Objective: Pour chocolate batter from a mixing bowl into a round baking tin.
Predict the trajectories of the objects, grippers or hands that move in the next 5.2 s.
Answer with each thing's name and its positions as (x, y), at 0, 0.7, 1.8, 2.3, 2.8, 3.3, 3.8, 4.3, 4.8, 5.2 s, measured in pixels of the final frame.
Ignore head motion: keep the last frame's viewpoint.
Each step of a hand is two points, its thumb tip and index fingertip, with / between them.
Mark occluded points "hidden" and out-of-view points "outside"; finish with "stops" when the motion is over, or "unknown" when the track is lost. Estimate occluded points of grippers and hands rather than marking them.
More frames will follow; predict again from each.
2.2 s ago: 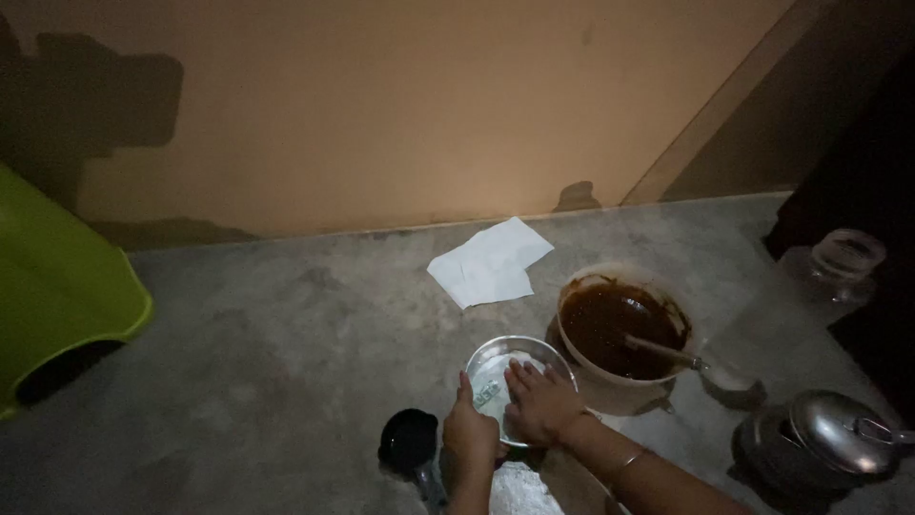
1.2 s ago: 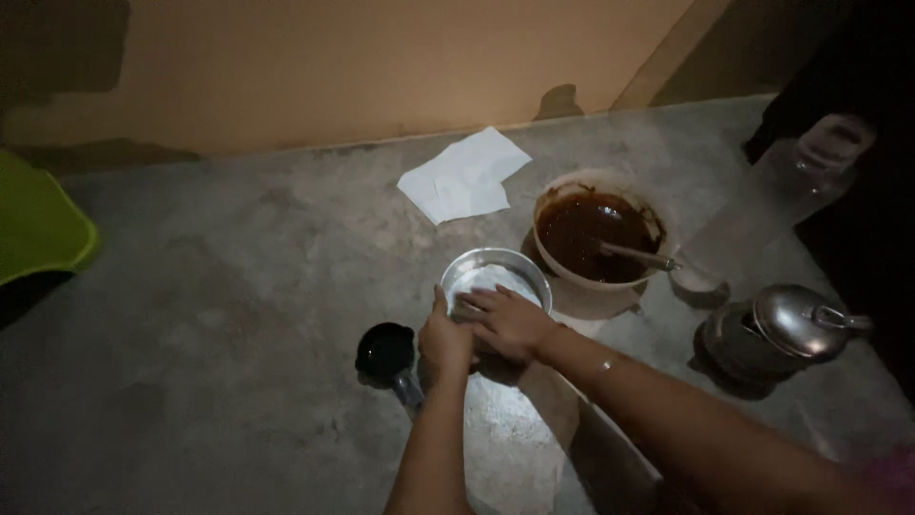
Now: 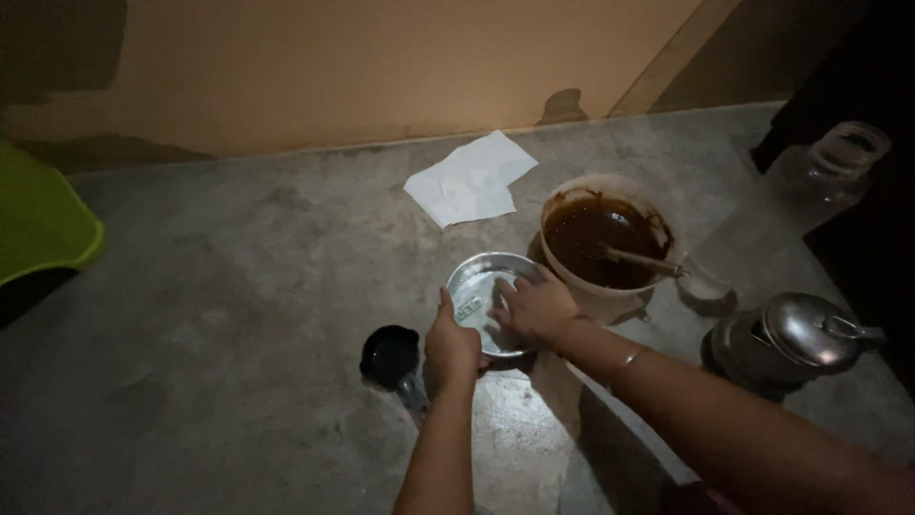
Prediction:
round metal baking tin with paper lining: (497, 303) (491, 293) (479, 277) (480, 286) (479, 290) (484, 272) (485, 286) (485, 290) (493, 267) (490, 267)
left hand: (459, 333)/(443, 288) (470, 299)/(432, 299) (446, 281)/(429, 288) (449, 276)/(439, 293) (442, 277)/(428, 295) (469, 285)/(423, 283) (465, 301)/(428, 285) (452, 274)/(429, 270) (498, 284)/(434, 275) (495, 287)/(428, 268)
right hand: (491, 317)/(502, 287) (505, 345)/(494, 332) (498, 344)/(497, 332) (515, 354)/(506, 325) (531, 344)/(513, 327) (501, 347)/(490, 337) (495, 342)/(495, 315) (537, 333)/(517, 302) (506, 337)/(492, 327) (500, 334)/(487, 318)

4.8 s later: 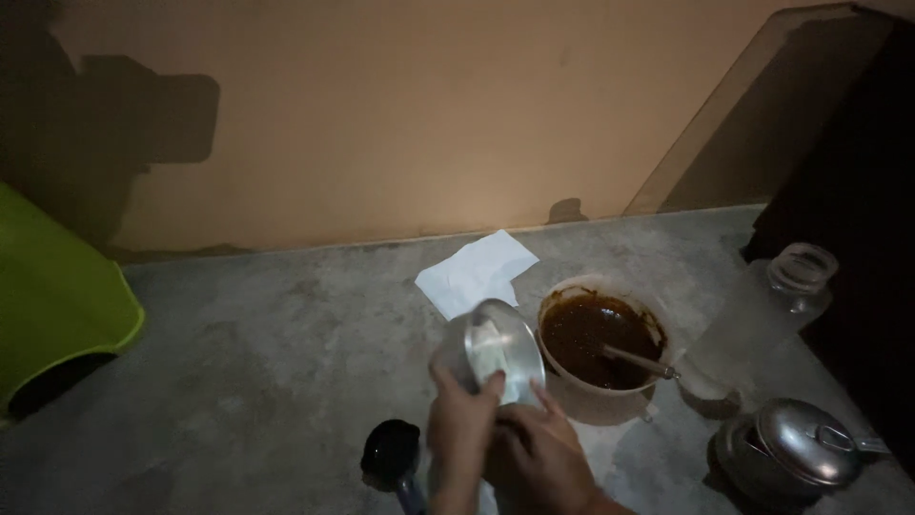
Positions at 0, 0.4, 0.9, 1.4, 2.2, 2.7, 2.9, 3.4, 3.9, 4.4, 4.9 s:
round metal baking tin with paper lining: (495, 359) (492, 359) (494, 366) (491, 361) (488, 376) (496, 370) (482, 372) (491, 384) (493, 376) (488, 375) (496, 367)
left hand: (499, 376)/(439, 365) (496, 380)/(433, 358) (470, 356)/(426, 350) (465, 352)/(431, 348) (463, 347)/(429, 351) (450, 345)/(439, 352) (431, 357)/(429, 372) (443, 363)/(439, 375) (464, 370)/(429, 357) (457, 367)/(420, 361) (464, 359)/(428, 350)
right hand: (508, 430)/(493, 419) (502, 427)/(489, 410) (481, 444)/(471, 429) (490, 413)/(477, 370) (493, 455)/(473, 437) (531, 397)/(524, 349) (531, 427)/(521, 411) (508, 487)/(489, 449) (528, 438)/(513, 437) (541, 435)/(523, 418) (533, 440)/(515, 415)

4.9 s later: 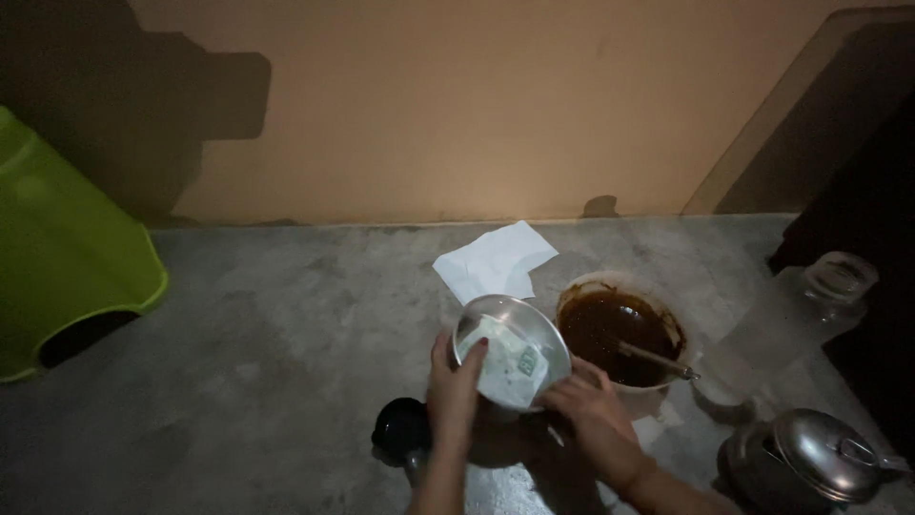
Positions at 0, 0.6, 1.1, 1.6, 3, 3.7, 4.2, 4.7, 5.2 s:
round metal baking tin with paper lining: (512, 353) (516, 370) (508, 411) (469, 358) (522, 382) stops
plastic mixing bowl: (620, 340) (620, 340) (620, 340) (620, 340) (602, 300) (507, 346) (483, 338) (469, 337) (484, 343)
metal whisk: (656, 359) (656, 359) (656, 359) (656, 359) (656, 359) (656, 359) (491, 343) (515, 378) (527, 315)
left hand: (482, 342)/(446, 331) (490, 352)/(457, 337) (484, 363)/(483, 355) (429, 352)/(411, 353) (480, 333)/(475, 329) (450, 341)/(460, 344) (430, 339)/(435, 329) (422, 335)/(412, 319) (433, 336)/(421, 329)
right hand: (544, 428)/(528, 401) (522, 443)/(514, 426) (564, 424)/(527, 378) (588, 359)/(580, 323) (672, 323)/(655, 337) (584, 340)/(583, 358) (509, 374)/(494, 346) (536, 383)/(531, 370) (560, 323)/(541, 325)

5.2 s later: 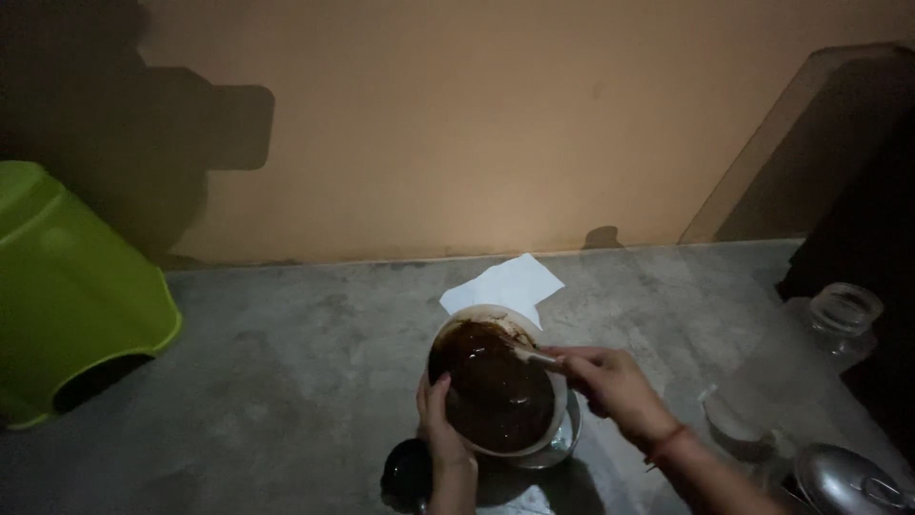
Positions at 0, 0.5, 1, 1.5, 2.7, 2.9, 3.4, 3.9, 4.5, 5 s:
plastic mixing bowl: (493, 381) (490, 375) (485, 370) (473, 366) (471, 349) (470, 349) (475, 337) (474, 334) (478, 336) (482, 339)
metal whisk: (535, 356) (548, 340) (533, 407) (541, 349) (570, 353) (572, 349) (576, 333) (570, 334) (565, 357) (573, 343)
left hand: (443, 374)/(430, 367) (437, 371)/(433, 361) (434, 370)/(423, 355) (431, 364)/(403, 356) (431, 350)/(399, 329) (431, 348)/(397, 331) (428, 335)/(399, 313) (427, 330)/(402, 305) (433, 332)/(404, 304) (439, 329)/(415, 295)
right hand: (568, 360)/(550, 362) (587, 362)/(583, 341) (555, 407)/(541, 393) (574, 367)/(560, 353) (571, 368)/(560, 355) (579, 364)/(563, 349) (587, 350)/(570, 330) (586, 328)/(571, 314) (583, 326)/(567, 307) (589, 316)/(574, 298)

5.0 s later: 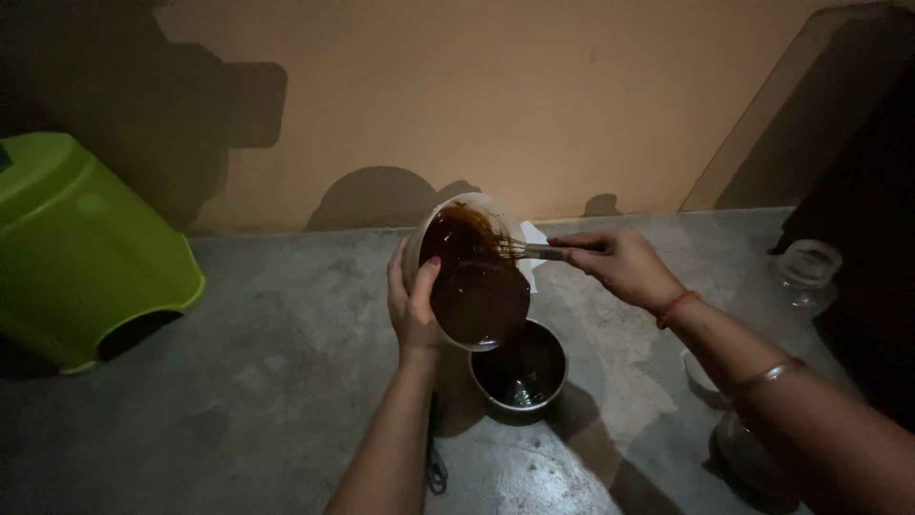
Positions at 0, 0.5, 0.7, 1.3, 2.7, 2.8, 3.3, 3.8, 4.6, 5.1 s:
metal whisk: (533, 250) (530, 247) (530, 247) (529, 245) (535, 277) (535, 285) (524, 317) (507, 316) (527, 278) (482, 297)
left hand: (429, 260)/(410, 236) (438, 250)/(408, 225) (443, 246)/(406, 226) (458, 256)/(420, 221) (453, 280)/(418, 238) stops
right hand: (569, 255)/(558, 241) (561, 250)/(552, 236) (562, 249)/(552, 234) (558, 247)/(546, 229) (569, 292)/(556, 271) (567, 301)/(554, 281) (556, 324)/(542, 313) (547, 329)/(529, 315) (569, 303)/(551, 281) (528, 320)/(504, 290)

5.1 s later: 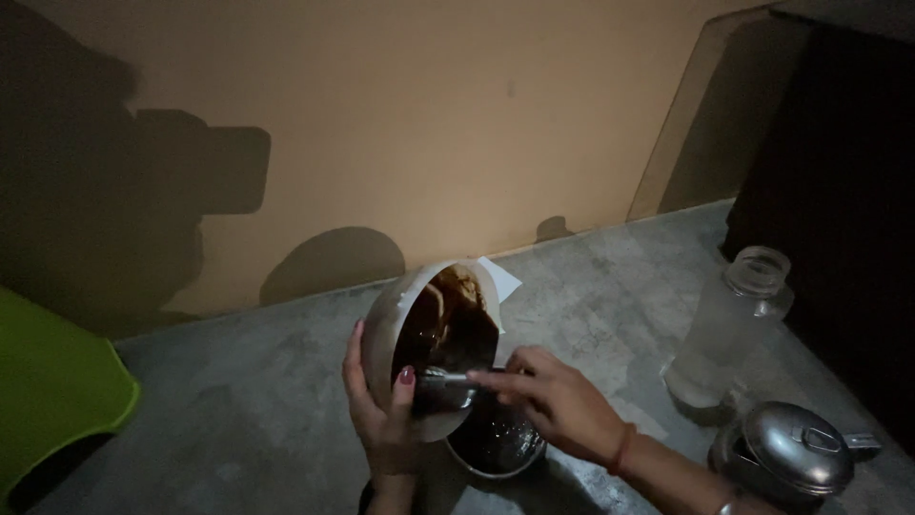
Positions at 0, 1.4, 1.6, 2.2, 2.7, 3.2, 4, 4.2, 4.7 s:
plastic mixing bowl: (435, 348) (448, 356) stops
metal whisk: (450, 379) (497, 342) (470, 339) (487, 323) (493, 357) (475, 348) (518, 331) (514, 369) (477, 369)
left hand: (410, 368)/(355, 326) (425, 372)/(384, 325) (432, 371)/(387, 328) (419, 372)/(379, 321) (421, 372)/(377, 325) (429, 370)/(384, 326) (419, 371)/(375, 325) (410, 373)/(372, 324) (424, 369)/(377, 327)
right hand: (505, 396)/(473, 367) (542, 355)/(515, 333) (509, 367)/(483, 337) (537, 347)/(507, 316) (544, 366)/(510, 340) (517, 364)/(493, 341) (558, 350)/(537, 334) (555, 370)/(534, 354) (522, 380)/(498, 361)

